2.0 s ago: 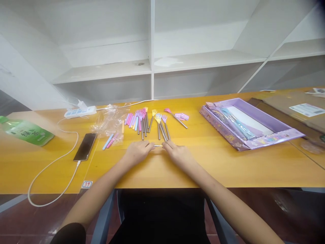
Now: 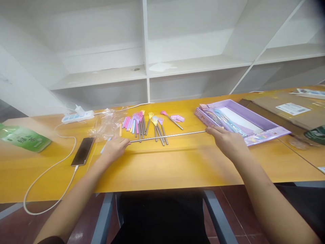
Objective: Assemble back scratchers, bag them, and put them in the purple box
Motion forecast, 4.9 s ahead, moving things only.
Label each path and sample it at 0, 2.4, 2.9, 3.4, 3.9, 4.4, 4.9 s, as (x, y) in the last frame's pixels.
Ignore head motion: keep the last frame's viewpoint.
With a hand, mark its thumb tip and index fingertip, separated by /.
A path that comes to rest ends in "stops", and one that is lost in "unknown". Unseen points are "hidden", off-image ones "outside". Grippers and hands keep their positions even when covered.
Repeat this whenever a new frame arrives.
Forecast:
yellow telescopic back scratcher: (162, 137) (153, 152) (153, 151) (152, 150) (148, 146) (149, 145) (162, 129)
left hand: (130, 142)/(127, 144) (155, 153)/(152, 154) (155, 153)/(152, 154) (154, 151)/(151, 153) (151, 148)/(150, 147) (150, 148)/(150, 146) (115, 123)/(115, 119)

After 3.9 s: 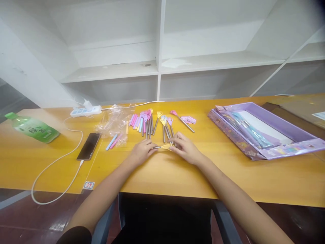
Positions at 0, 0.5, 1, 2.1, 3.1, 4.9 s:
yellow telescopic back scratcher: (154, 148) (156, 146) (171, 130) (177, 132) (185, 141) (200, 142)
clear plastic sleeve bag: hidden hidden hidden (110, 103) (119, 109) (130, 92)
left hand: (158, 150)/(157, 149) (157, 149)/(157, 147) (122, 120)/(122, 117) (91, 91)/(91, 89) (110, 101)/(108, 98) (132, 98)/(131, 97)
right hand: (169, 148)/(167, 143) (170, 142)/(169, 145) (189, 126)/(188, 132) (195, 122)/(194, 130) (199, 121)/(194, 131) (202, 118)/(201, 132)

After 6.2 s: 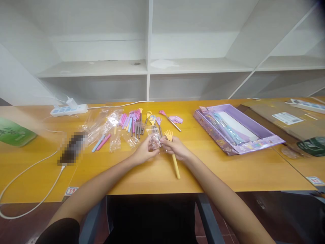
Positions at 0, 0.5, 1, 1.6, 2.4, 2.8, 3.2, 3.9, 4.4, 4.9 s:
yellow telescopic back scratcher: (173, 155) (177, 161) (180, 165) (171, 174) (174, 171) stops
clear plastic sleeve bag: (154, 138) (159, 139) (158, 142) (157, 139) (159, 138) (161, 138) (159, 139) (157, 140) (157, 140) (160, 141)
left hand: (162, 152)/(159, 135) (159, 150)/(164, 143) (159, 148)/(161, 145) (157, 146)/(157, 147) (163, 152)/(164, 144) (165, 156)/(165, 141) (165, 158)/(165, 140) (160, 149)/(159, 148) (159, 147)/(158, 148) (162, 150)/(161, 151)
right hand: (160, 140)/(164, 143) (162, 144)/(168, 147) (178, 151)/(176, 153) (164, 160)/(167, 162) (167, 158)/(170, 160) (168, 157)/(172, 160) (168, 158)/(171, 160) stops

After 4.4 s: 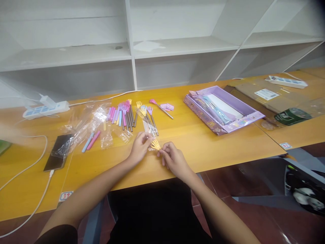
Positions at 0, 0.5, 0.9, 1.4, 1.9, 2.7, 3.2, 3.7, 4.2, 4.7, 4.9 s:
yellow telescopic back scratcher: (168, 161) (169, 159) (169, 158) (168, 152) (168, 153) (160, 149) (157, 141) (155, 136) (154, 134) stops
left hand: (152, 138)/(151, 139) (156, 141)/(155, 142) (157, 141)/(152, 140) (155, 140)/(152, 130) (158, 144)/(155, 128) (158, 145)/(156, 130) (166, 156)/(166, 139) (166, 158)/(169, 142) (167, 157)/(167, 141) (167, 159)/(166, 140) (167, 156)/(165, 138)
right hand: (161, 149)/(164, 152) (160, 148)/(166, 151) (160, 148)/(166, 147) (169, 155)/(170, 154) (168, 156)/(169, 155) (170, 170)/(165, 163) (169, 156)/(167, 156) (165, 150)/(164, 150) (165, 150)/(165, 151) (165, 159)/(161, 155) (169, 153)/(166, 156)

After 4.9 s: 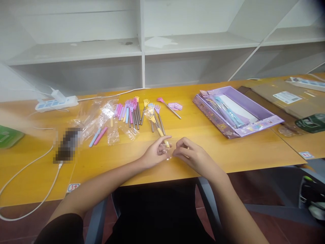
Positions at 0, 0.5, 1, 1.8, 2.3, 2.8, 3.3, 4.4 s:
yellow telescopic back scratcher: (160, 131) (161, 133) (161, 133) (161, 133) (163, 135) (166, 138) (159, 139) (158, 158)
clear plastic sleeve bag: (158, 129) (159, 129) (158, 128) (159, 126) (161, 130) (165, 133) (159, 136) (157, 155)
left hand: (174, 156)/(172, 138) (170, 146)/(168, 143) (169, 147)/(168, 145) (171, 151)/(169, 144) (172, 154)/(172, 146) (169, 154)/(171, 146) (155, 132)/(155, 130) (149, 125)/(149, 125)
right hand: (176, 153)/(172, 156) (170, 151)/(170, 147) (170, 148)/(172, 142) (178, 141)/(179, 138) (168, 149)/(173, 157) (171, 143)/(174, 154) (159, 121)/(160, 124) (152, 140)/(153, 139)

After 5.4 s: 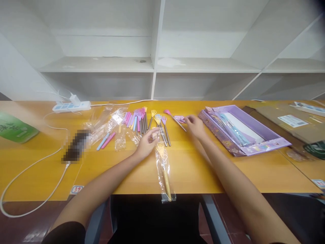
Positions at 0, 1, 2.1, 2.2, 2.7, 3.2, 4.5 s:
small pink label card: (183, 119) (194, 116) (165, 133) (164, 135) (165, 139) (163, 140) (160, 136)
left hand: (159, 139)/(159, 129) (162, 141)/(163, 131) (150, 132)/(161, 132) (150, 132)/(161, 132) (151, 133)/(163, 133) (151, 133)/(161, 131) (159, 137)/(159, 137)
right hand: (183, 118)/(183, 123) (192, 116)/(196, 114) (166, 134)/(166, 131) (166, 134)/(165, 132) (166, 137)/(163, 137) (165, 137)/(162, 137) (164, 141)/(162, 143)

